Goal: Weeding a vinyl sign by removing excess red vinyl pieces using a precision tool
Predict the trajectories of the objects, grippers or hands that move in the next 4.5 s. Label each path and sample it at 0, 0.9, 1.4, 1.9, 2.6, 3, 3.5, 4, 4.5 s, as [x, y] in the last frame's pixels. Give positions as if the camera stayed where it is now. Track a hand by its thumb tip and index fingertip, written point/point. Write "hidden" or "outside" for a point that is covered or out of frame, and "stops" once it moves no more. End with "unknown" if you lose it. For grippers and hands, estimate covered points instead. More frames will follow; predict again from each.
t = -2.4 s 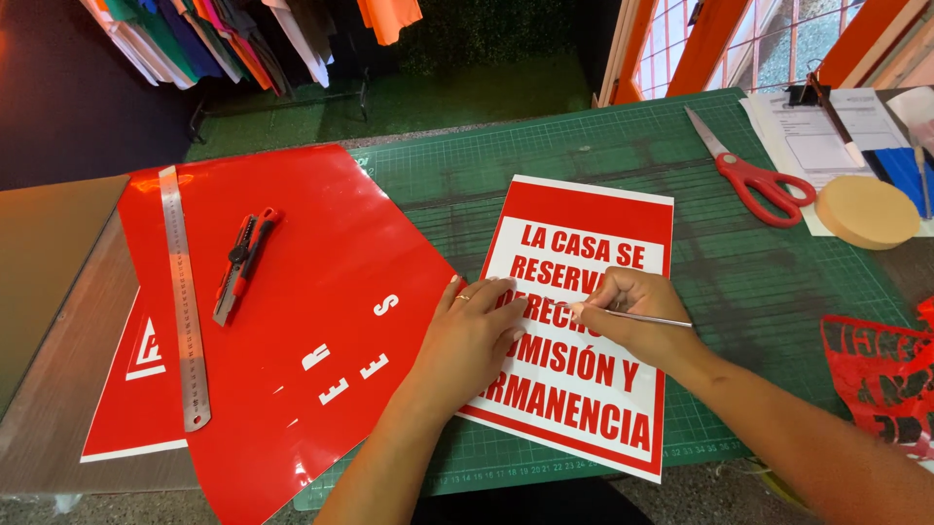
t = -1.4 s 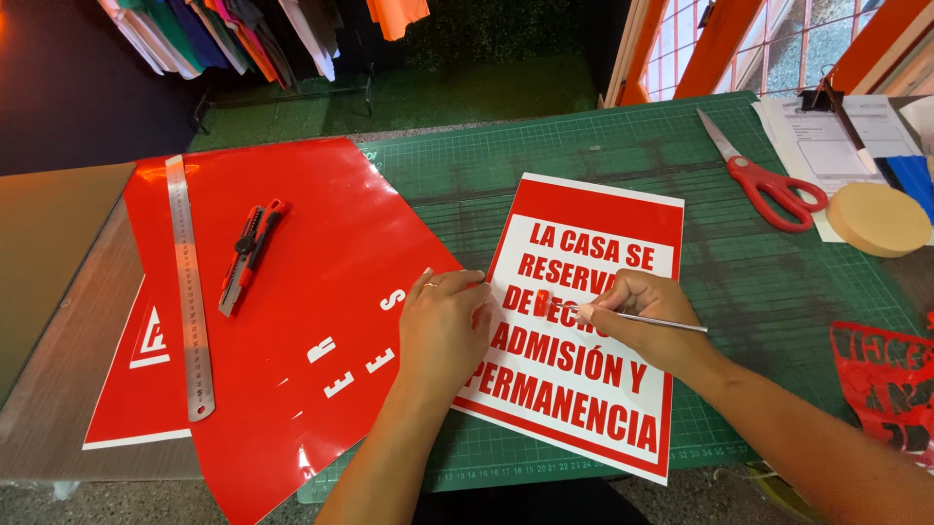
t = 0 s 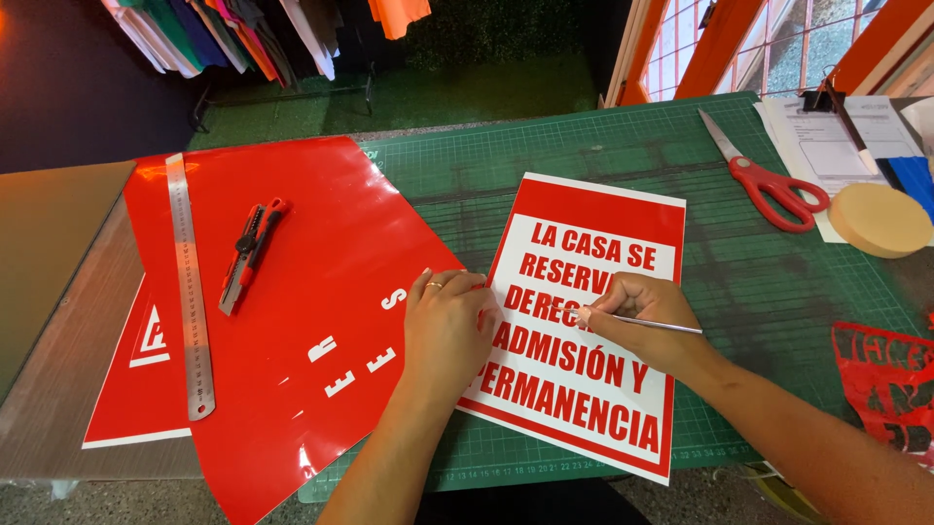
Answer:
metal weeding pick: [630, 319] [635, 318] [634, 319] [632, 319] [632, 319] [635, 316] [648, 304] [660, 298] [658, 298]
left hand: [486, 317]/[491, 303] [491, 319]/[499, 301] [492, 317]/[498, 301] [495, 318]/[503, 300] [532, 342]/[537, 320] [536, 342]/[538, 321] [556, 345]/[550, 303] [558, 341]/[525, 266] [559, 349]/[534, 287]
right hand: [589, 321]/[598, 316] [591, 314]/[601, 313] [588, 314]/[598, 315] [589, 316]/[598, 316] [589, 316]/[598, 316] [592, 312]/[603, 311] [600, 296]/[612, 296] [608, 285]/[621, 288] [607, 290]/[618, 288]

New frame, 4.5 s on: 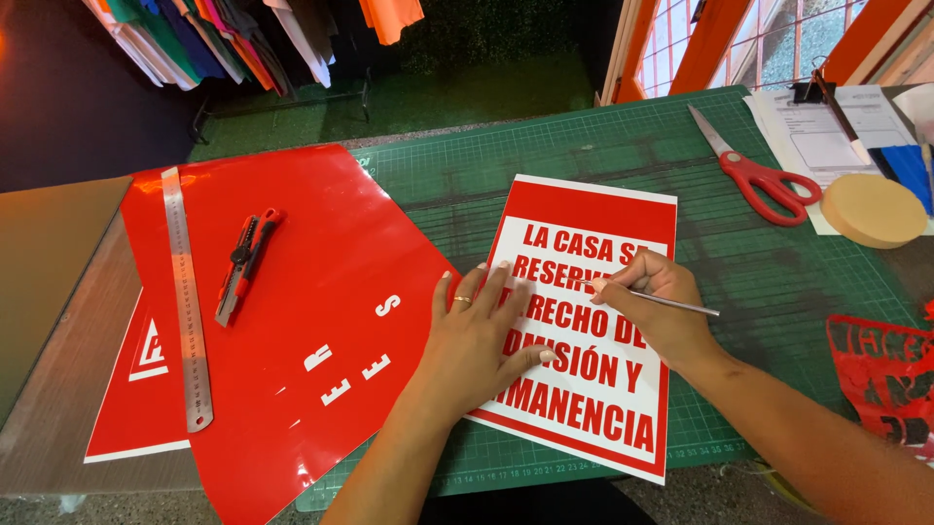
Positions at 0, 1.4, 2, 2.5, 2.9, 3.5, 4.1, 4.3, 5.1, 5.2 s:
metal weeding pick: [649, 296] [607, 311] stops
left hand: [551, 350]/[525, 289] [530, 352]/[518, 300] [516, 355]/[499, 295] [515, 356]/[492, 303] [514, 359]/[504, 310] [514, 358]/[511, 318] [514, 357]/[511, 314] [514, 358]/[509, 311] [515, 357]/[496, 303] [515, 357]/[496, 303]
right hand: [598, 289]/[609, 287] [578, 313]/[582, 310] stops

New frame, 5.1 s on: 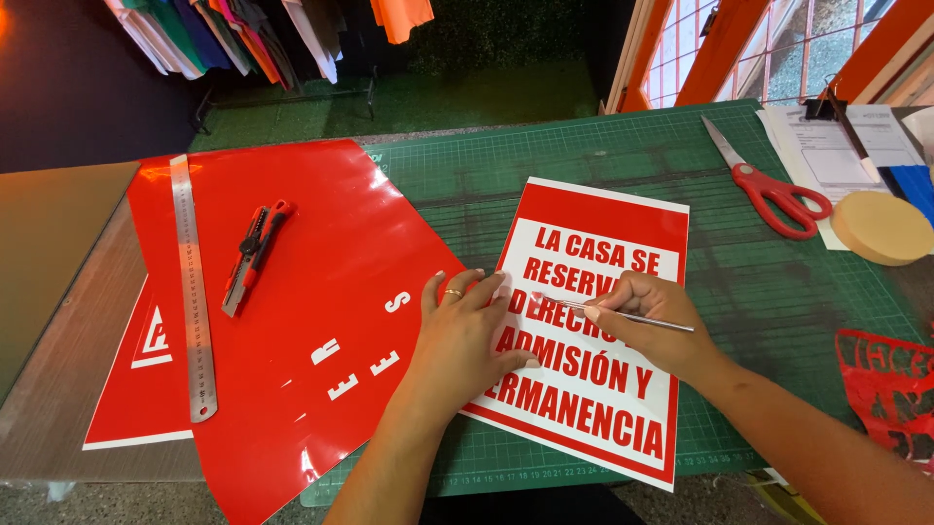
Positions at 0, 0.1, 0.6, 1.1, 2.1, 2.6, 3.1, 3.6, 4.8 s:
left hand: [525, 359]/[508, 304] [525, 359]/[508, 304] [526, 357]/[508, 303] [527, 358]/[509, 306] [523, 361]/[527, 321] [527, 361]/[527, 321] [529, 360]/[529, 321] [520, 356]/[507, 302] [520, 357]/[507, 301]
right hand: [595, 316]/[601, 313] [594, 316]/[600, 314] [594, 317]/[600, 315] [596, 318]/[599, 314] [597, 316]/[600, 314] [595, 316]/[597, 316] [599, 312]/[603, 310] [581, 303]/[587, 302] [577, 323]/[582, 323]

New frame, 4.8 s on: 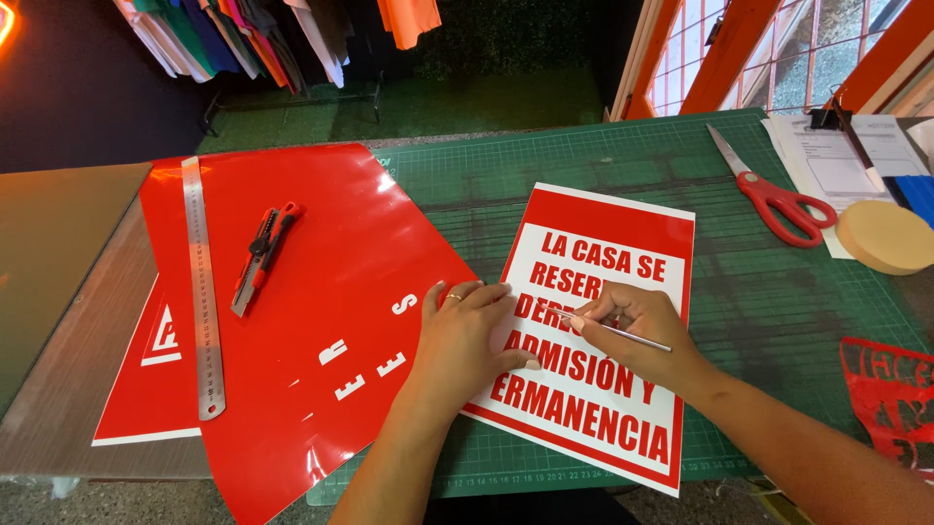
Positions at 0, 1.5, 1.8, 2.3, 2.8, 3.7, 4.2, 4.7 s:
left hand: [526, 360]/[514, 304] [524, 365]/[501, 281] [523, 365]/[500, 282] [523, 365]/[500, 285] [522, 365]/[500, 287] [526, 364]/[518, 319] [528, 362]/[524, 328] [526, 363]/[523, 326]

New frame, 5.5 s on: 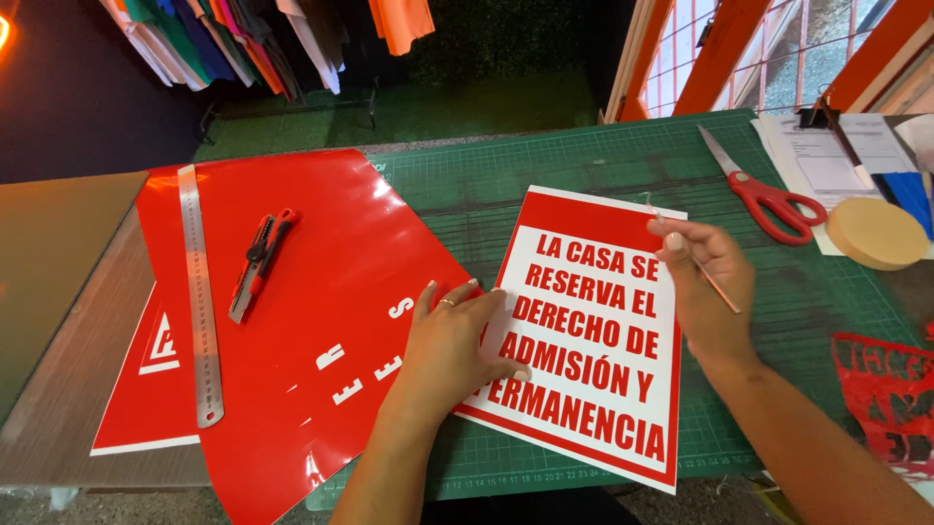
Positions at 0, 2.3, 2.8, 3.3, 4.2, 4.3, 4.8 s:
metal weeding pick: [695, 260] [833, 244] [826, 247] [812, 246] [803, 250] [791, 250] [767, 249]
red and white "LA CASA SE RESERVA" sign: [585, 324] [608, 284] [608, 284] [608, 284] [600, 283] stops
right hand: [671, 236]/[665, 228] [868, 216]/[784, 272] [845, 222]/[777, 290] [828, 223]/[759, 226] [876, 235]/[749, 204] [851, 222]/[732, 208] [763, 229]/[741, 203]

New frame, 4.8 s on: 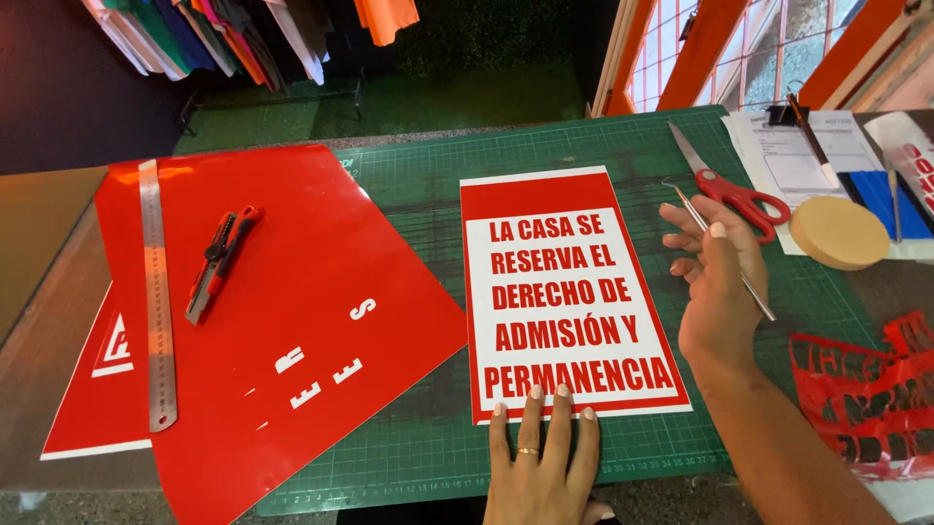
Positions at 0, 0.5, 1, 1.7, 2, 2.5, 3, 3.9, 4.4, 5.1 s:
metal weeding pick: [721, 251] [730, 251] [623, 315] [662, 447] [659, 461] [656, 462] [636, 452] [650, 379] [648, 386] [640, 413]
red and white "LA CASA SE RESERVA" sign: [562, 284] [556, 287] [547, 308] [553, 298] [552, 308] [548, 313] [536, 310] [487, 331] stops
large red vinyl sheet: [264, 306] [264, 306] [249, 327] [208, 338] [176, 337] [188, 307] stops
steel ruler: [156, 292] [156, 292] [156, 292] [126, 282] [112, 272] [240, 187] [222, 183] [546, 394] [541, 386] [542, 372]
red and black utility knife: [219, 262] [219, 262] [219, 262] [174, 281] [148, 281] [163, 249] stops
left hand: [630, 505]/[588, 413] [616, 514]/[587, 416] [450, 500]/[399, 411] [305, 487]/[309, 457] [225, 493]/[223, 471] [188, 303]/[168, 286] [147, 293]/[146, 284] [283, 426]/[290, 451] [393, 416]/[402, 398] [466, 457]/[469, 383]
right hand: [716, 231]/[697, 204] [723, 226]/[701, 197] [590, 315]/[583, 295] [627, 458]/[640, 438] [621, 465]/[617, 400] [618, 474]/[614, 412] [592, 487]/[606, 410] [596, 437]/[613, 346] [637, 378]/[610, 363] [604, 437]/[606, 367]

